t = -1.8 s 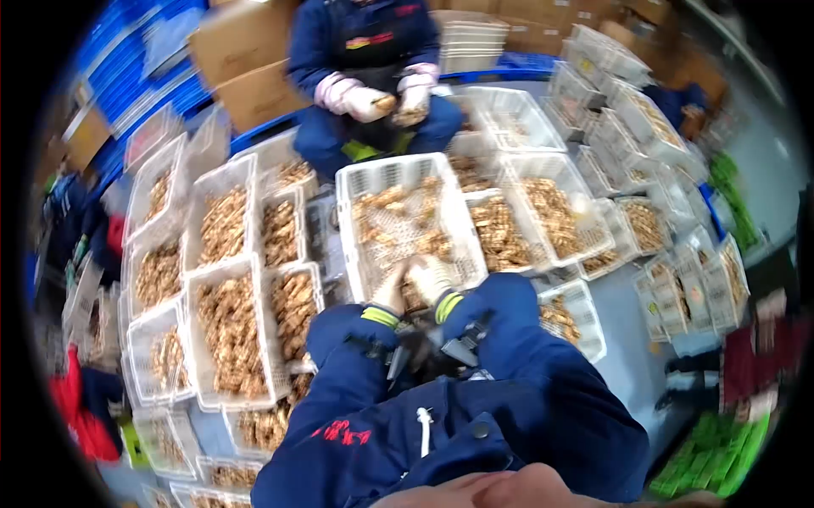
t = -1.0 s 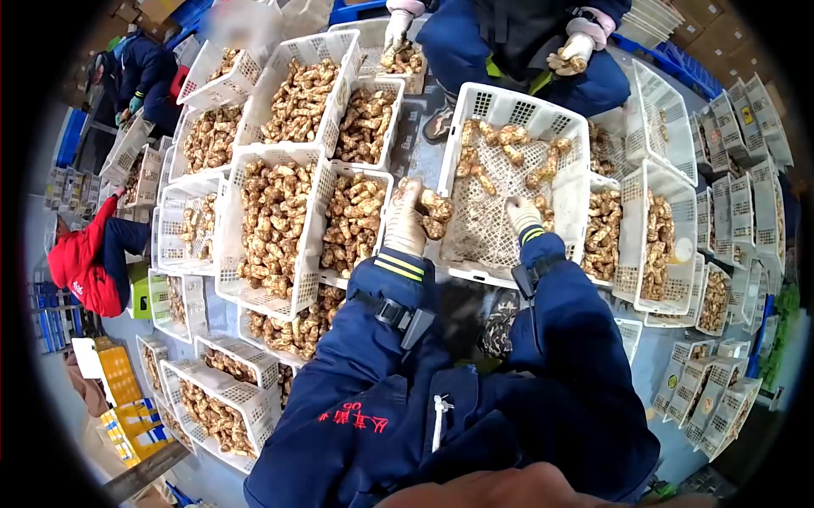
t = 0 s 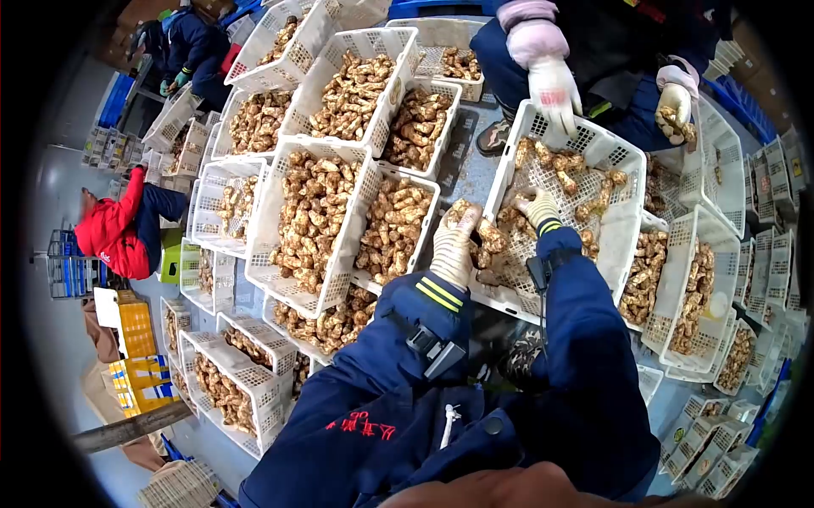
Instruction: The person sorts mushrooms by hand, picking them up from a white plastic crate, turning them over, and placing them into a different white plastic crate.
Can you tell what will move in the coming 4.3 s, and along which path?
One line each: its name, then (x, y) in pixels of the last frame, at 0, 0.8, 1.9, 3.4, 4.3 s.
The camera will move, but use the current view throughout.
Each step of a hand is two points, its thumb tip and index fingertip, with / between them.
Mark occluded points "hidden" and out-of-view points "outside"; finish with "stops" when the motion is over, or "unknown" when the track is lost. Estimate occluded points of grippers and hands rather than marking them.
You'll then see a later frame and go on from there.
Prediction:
bunch of brown mushrooms: (483, 235) (499, 263) (328, 371) hidden hidden
left hand: (477, 207)/(467, 200) (483, 250)/(504, 215) (303, 369)/(313, 353) (309, 333)/(318, 325) (478, 249)/(481, 234)
right hand: (516, 203)/(527, 194) (532, 252)/(541, 227) (547, 303)/(550, 287) (545, 310)/(551, 293) (551, 272)/(552, 261)

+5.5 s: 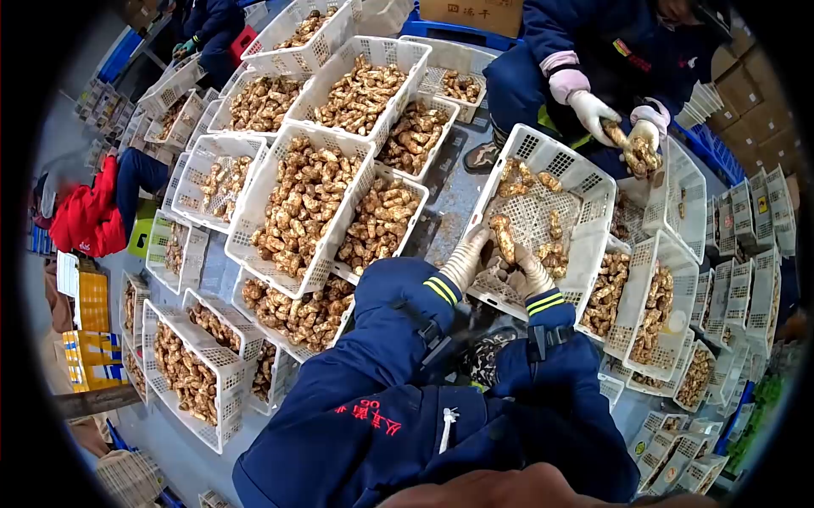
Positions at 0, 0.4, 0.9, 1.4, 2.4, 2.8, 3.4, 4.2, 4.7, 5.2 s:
left hand: (485, 227)/(493, 227) (481, 220)/(495, 219) (486, 224)/(497, 220) (494, 230)/(500, 217) (489, 227)/(498, 217) (500, 238)/(503, 225) (498, 237)/(494, 216) (494, 234)/(493, 219) (502, 247)/(504, 224) (507, 253)/(509, 228)
right hand: (523, 251)/(505, 239) (511, 261)/(515, 241) (509, 267)/(537, 235) (526, 255)/(514, 256) (521, 261)/(523, 245) (512, 263)/(522, 244) (499, 262)/(501, 250) (498, 286)/(496, 284) (519, 278)/(509, 279) (526, 263)/(496, 272)

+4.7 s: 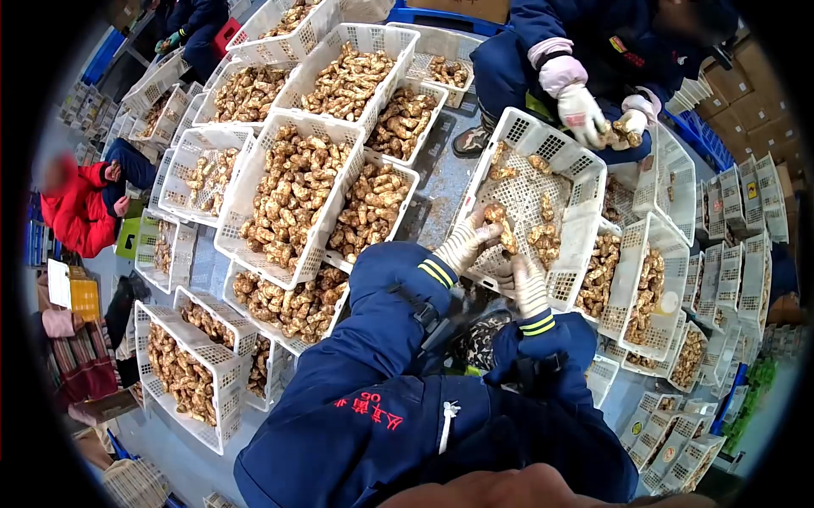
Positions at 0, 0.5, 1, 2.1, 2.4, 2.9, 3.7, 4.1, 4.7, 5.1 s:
long mushroom with a brown cap: (501, 226) (504, 229) (505, 236) (509, 236) (511, 237) (518, 232) (491, 230) (472, 211) (480, 215) (479, 216)
left hand: (499, 227)/(499, 205) (504, 233)/(505, 209) (497, 219)/(506, 206) (508, 233)/(506, 216) (509, 236)/(506, 217) (505, 236)/(503, 227) (516, 245)/(521, 236) (494, 217)/(500, 216) (506, 224)/(499, 226) (501, 222)/(494, 215)
right hand: (516, 259)/(505, 261) (523, 243)/(492, 253) (513, 251)/(502, 254) (508, 256)/(522, 241) (512, 257)/(522, 245) (530, 253)/(522, 253) (510, 254)/(496, 260) (514, 250)/(503, 251) (508, 175)/(508, 159) (521, 187)/(514, 188)

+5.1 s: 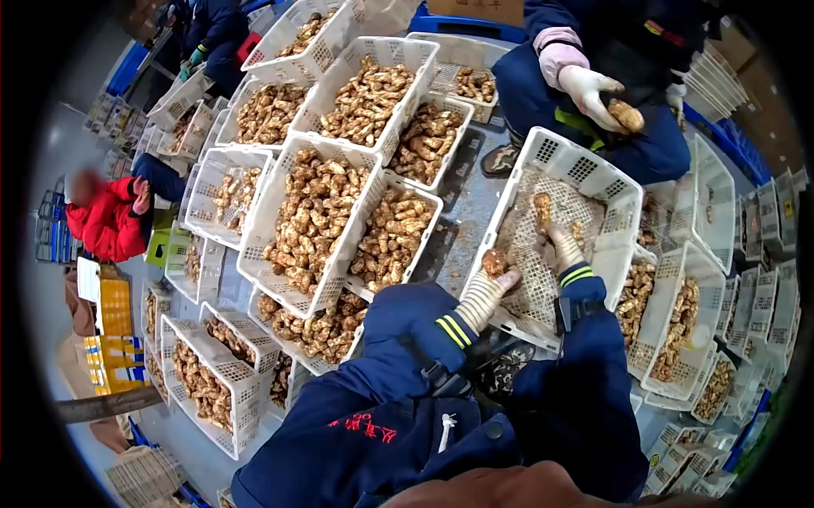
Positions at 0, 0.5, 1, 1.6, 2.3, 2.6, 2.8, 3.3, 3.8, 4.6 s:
long mushroom with a brown cap: (495, 263) (502, 268) (494, 260) (501, 268) (501, 266) (504, 266) (510, 270) (509, 269) (499, 262) (505, 264)
stubby brown mushroom: (543, 211) (519, 265) (510, 252) (523, 263) (521, 261) (522, 261) (526, 262) (525, 260) (513, 252) (515, 253)
tan mushroom with a thick stem: hidden (568, 271) (568, 271) (572, 265) (540, 274) (540, 275) (542, 268) (543, 262) (532, 268) (532, 276)
left hand: (517, 271)/(512, 261) (526, 287)/(524, 269) (522, 271)/(516, 255) (529, 284)/(528, 261) (529, 282)/(527, 257) (529, 284)/(527, 261) (530, 284)/(526, 263) (530, 283)/(523, 260) (523, 275)/(515, 251) (522, 278)/(512, 257)
right hand: (547, 223)/(540, 222) (520, 299)/(518, 276) (574, 241)/(590, 233) (595, 241)/(575, 255) (559, 262)/(542, 254) (560, 266)/(545, 250) (551, 259)/(546, 247) (549, 271)/(554, 242) (549, 274)/(544, 253) (547, 289)/(543, 270)

